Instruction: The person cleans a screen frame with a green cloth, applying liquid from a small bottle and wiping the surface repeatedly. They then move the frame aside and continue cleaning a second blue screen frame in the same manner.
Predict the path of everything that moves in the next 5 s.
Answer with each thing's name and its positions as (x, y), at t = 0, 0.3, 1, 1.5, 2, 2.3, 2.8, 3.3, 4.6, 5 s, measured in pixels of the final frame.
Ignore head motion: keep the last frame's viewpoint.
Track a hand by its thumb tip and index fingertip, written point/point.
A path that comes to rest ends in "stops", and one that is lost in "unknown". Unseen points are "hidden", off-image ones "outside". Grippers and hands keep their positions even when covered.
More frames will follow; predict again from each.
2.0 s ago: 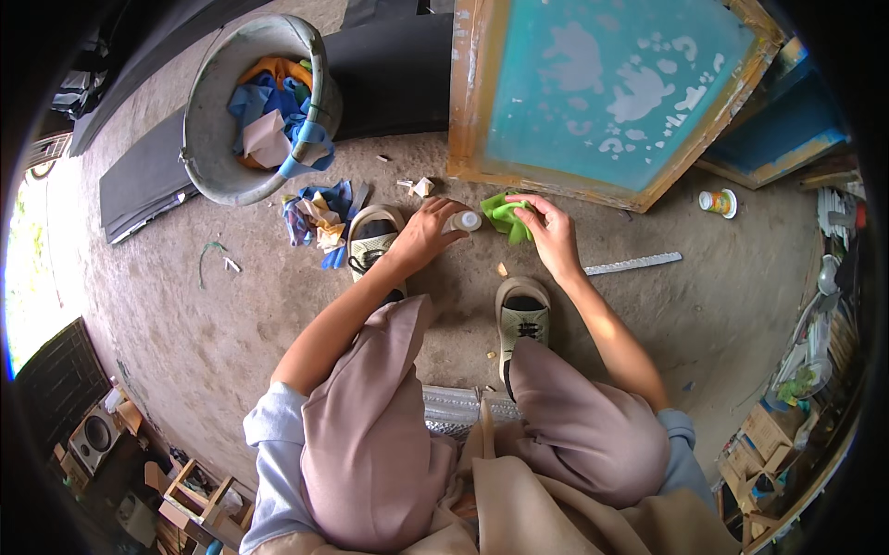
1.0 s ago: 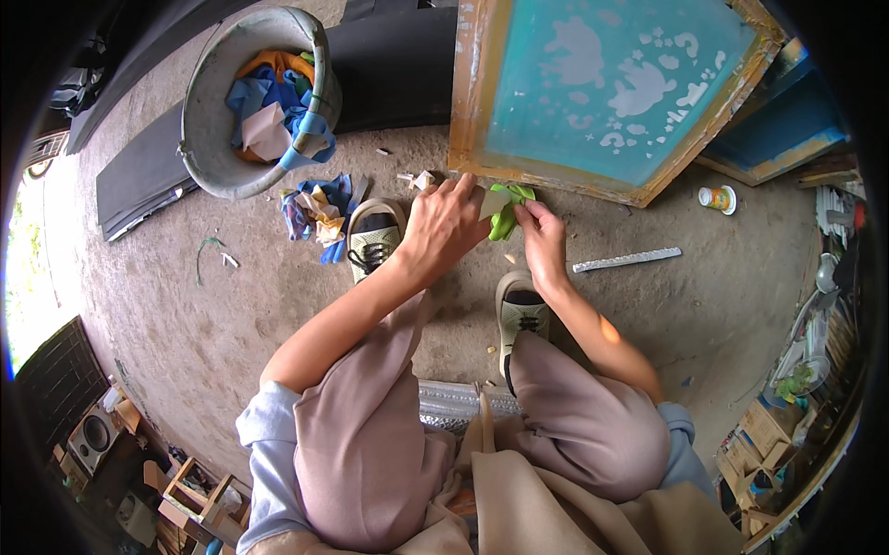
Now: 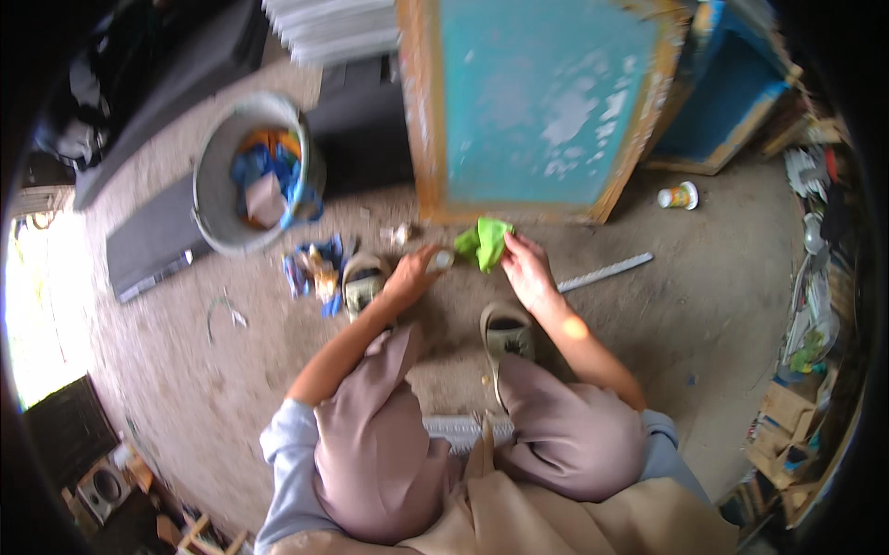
green cloth: (490, 239) (616, 148) (590, 61) (604, 49) (591, 77) (580, 80) (591, 78) (599, 66) (620, 74) (605, 82)
left hand: (446, 272)/(446, 245) (424, 261)/(428, 222) (428, 132)/(401, 87) (427, 126)/(409, 80) (427, 131)/(406, 81) (430, 129)/(406, 81) (430, 134)/(407, 83) (420, 131)/(404, 83) (430, 130)/(412, 72) (431, 129)/(413, 69)
right hand: (512, 230)/(503, 224) (626, 143)/(623, 136) (571, 96)/(580, 63) (581, 78)/(574, 47) (564, 99)/(565, 68) (566, 103)/(557, 75) (579, 103)/(569, 74) (590, 96)/(590, 66) (592, 102)/(588, 74) (595, 108)/(594, 84)

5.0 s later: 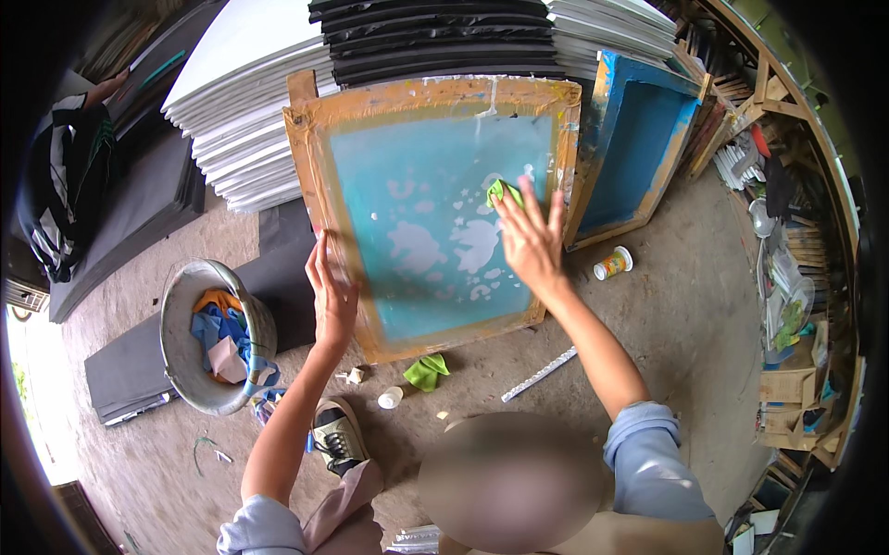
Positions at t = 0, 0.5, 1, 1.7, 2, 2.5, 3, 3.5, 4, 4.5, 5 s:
green cloth: (506, 196) (515, 220) (516, 208) (486, 187) (492, 168) (486, 370) (476, 369) stops
green cloth: (425, 372) (425, 372) (425, 372) (425, 372) (425, 372) (425, 372) (504, 221) (471, 187) (483, 178) (501, 189) (530, 182)
left hand: (353, 284)/(324, 233) (353, 285)/(321, 233) (351, 284)/(321, 230) (350, 284)/(320, 228) (349, 283)/(321, 229) (363, 331)/(351, 283) (368, 332)/(352, 284) (371, 319)/(350, 275) (373, 303)/(339, 254) stops
right hand: (502, 223)/(497, 198) (507, 246)/(499, 218) (506, 236)/(492, 212) (471, 218)/(458, 192) (487, 199)/(475, 170) (446, 374)/(443, 360) (529, 212)/(531, 204) (466, 214)/(457, 183) (479, 199)/(465, 170) (490, 209)/(476, 185) (518, 206)/(515, 174)

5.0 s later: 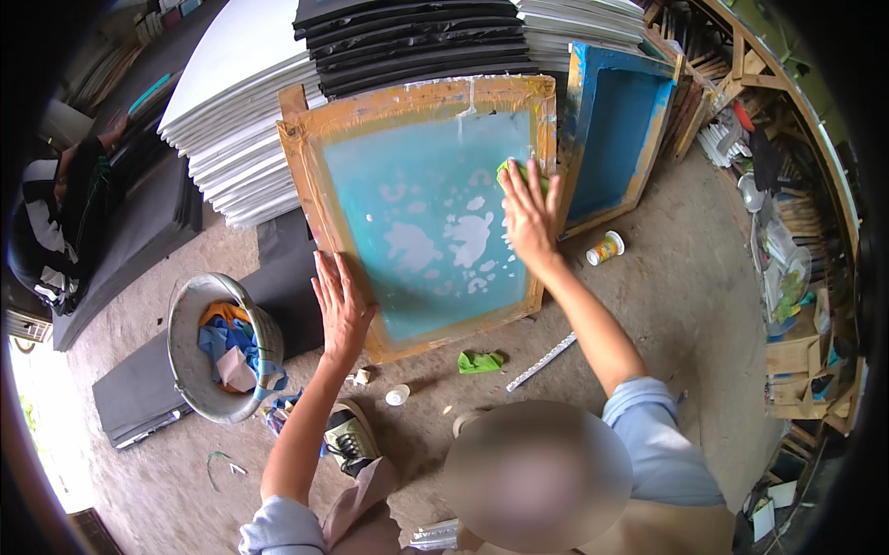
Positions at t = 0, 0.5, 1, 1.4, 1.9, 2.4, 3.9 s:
green cloth: (481, 362) (481, 362) (481, 362) (481, 362) (481, 362) (481, 362) (442, 370)
green cloth: (515, 175) (443, 220) (472, 264) (456, 268) (451, 305) (434, 259) (472, 355)
left hand: (374, 308)/(338, 256) (373, 308)/(336, 256) (373, 310)/(338, 254) (376, 315)/(335, 255) (381, 318)/(352, 256) (379, 334)/(373, 277) (442, 372)/(424, 358)
right hand: (507, 199)/(501, 169) (445, 247)/(422, 226) (473, 283)/(450, 275) (448, 304)/(437, 274) (455, 311)/(429, 306) (442, 285)/(415, 272) (486, 363)/(489, 351)

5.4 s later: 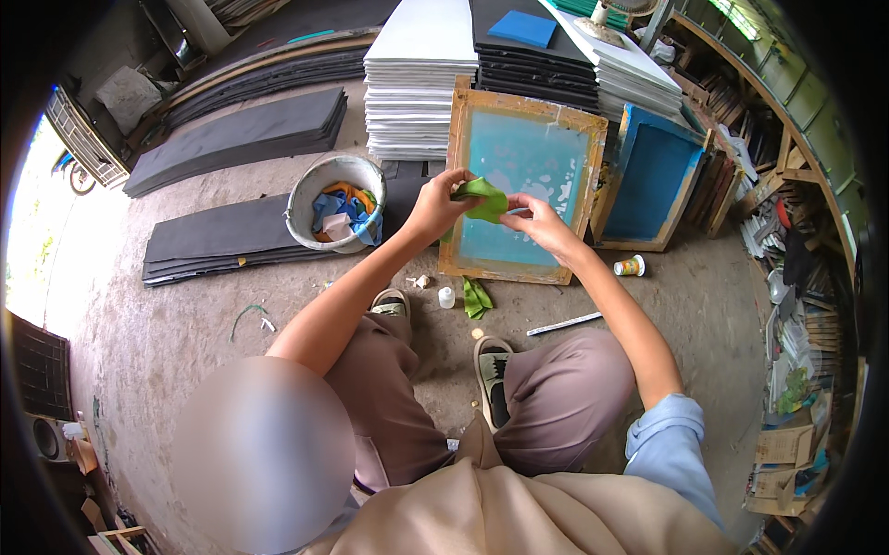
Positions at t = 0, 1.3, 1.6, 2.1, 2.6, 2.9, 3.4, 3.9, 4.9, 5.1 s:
small translucent plastic bottle: (446, 297) (446, 297) (446, 297) (446, 297) (449, 302) (473, 277) (474, 271) (467, 269) (439, 293) (445, 291)
green cloth: (482, 200) (484, 227) (481, 240) (481, 238) (485, 290) (492, 267) (487, 280) (481, 282) (564, 186) (563, 191)
left hand: (479, 200)/(476, 190) (483, 214)/(486, 210) (480, 224)/(481, 211) (471, 236)/(466, 224) (451, 314)/(447, 293) (473, 291)/(465, 272) (470, 284)/(466, 266) (464, 284)/(461, 264) (435, 309)/(430, 286) (430, 302)/(423, 281)
right hand: (501, 212)/(498, 209) (512, 201)/(509, 189) (487, 228)/(482, 217) (483, 231)/(484, 232) (485, 285)/(482, 283) (492, 264)/(490, 262) (491, 274)/(489, 271) (484, 276)/(481, 274) (555, 199)/(557, 184) (538, 206)/(544, 185)

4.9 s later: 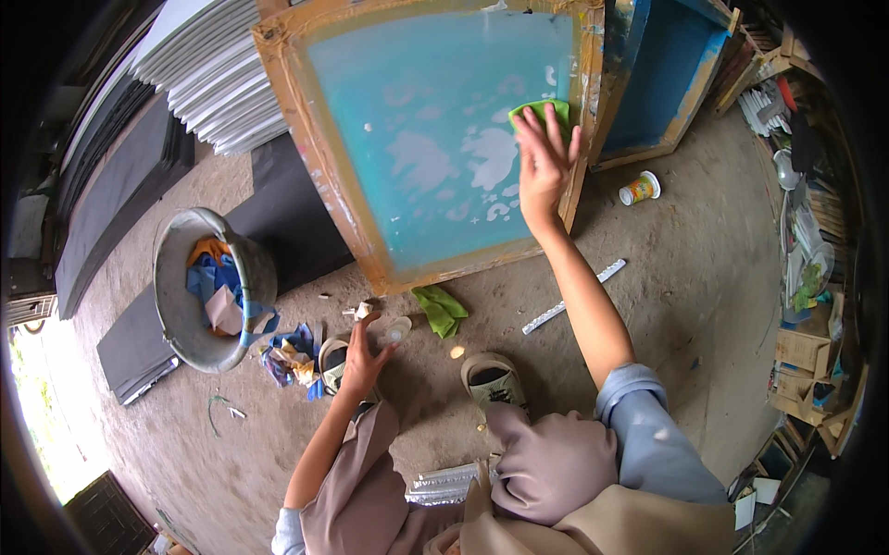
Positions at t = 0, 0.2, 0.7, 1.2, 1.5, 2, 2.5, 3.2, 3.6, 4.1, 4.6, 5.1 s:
small translucent plastic bottle: (390, 333) (397, 328) (397, 328) (397, 328) (397, 328) (397, 328) (397, 328) (395, 331) (397, 332) (393, 318) (386, 307) (378, 307)
green cloth: (540, 115) (539, 123) (520, 117) (481, 136) (494, 126) (528, 110) (552, 121) (507, 173) (517, 190) (479, 214) (414, 272) (412, 286)
left hand: (395, 345)/(376, 315) (384, 342)/(364, 314) (379, 330)/(359, 304) (375, 328)/(356, 304) (379, 330)/(360, 306) (381, 331)/(364, 308) (396, 342)/(373, 312) (411, 346)/(394, 309) (406, 342)/(399, 316) (408, 328)/(394, 303) (404, 323)/(384, 297) (393, 320)/(374, 303)
right hand: (527, 139)/(527, 115) (498, 152)/(502, 119) (496, 147)/(486, 114) (476, 165)/(459, 137) (483, 163)/(459, 140) (503, 153)/(480, 128) (528, 155)/(515, 126) (505, 196)/(490, 171) (511, 220)/(489, 203) (509, 193)/(500, 187) (430, 255)/(418, 243) (423, 273)/(414, 262)

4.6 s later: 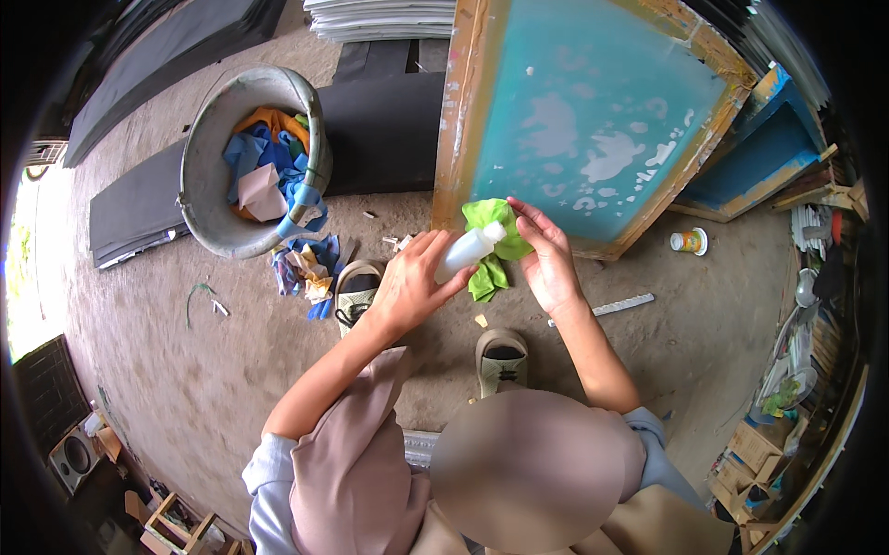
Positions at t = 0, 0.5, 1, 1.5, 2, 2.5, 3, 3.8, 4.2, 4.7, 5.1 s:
small translucent plastic bottle: (468, 250) (459, 246) (465, 243) (440, 283) stops
green cloth: (497, 226) (486, 239) (511, 246) (624, 173) (639, 158) (639, 169) (636, 150) (587, 136) (650, 139) (609, 180) (656, 143)
left hand: (470, 272)/(457, 239) (458, 265)/(447, 241) (466, 265)/(449, 237) (444, 295)/(448, 273) (440, 295)/(444, 273) (442, 298)/(445, 275) (441, 298)/(444, 274) (437, 296)/(439, 273) (438, 296)/(440, 270) (444, 306)/(438, 264) (444, 301)/(433, 259)
right hand: (523, 216)/(510, 200) (504, 231)/(496, 216) (543, 238)/(536, 223) (626, 181)/(636, 164) (589, 178)/(606, 150) (601, 188)/(602, 161) (591, 170)/(589, 142) (582, 157)/(579, 127) (621, 158)/(617, 128) (604, 193)/(608, 163) (638, 155)/(652, 126)

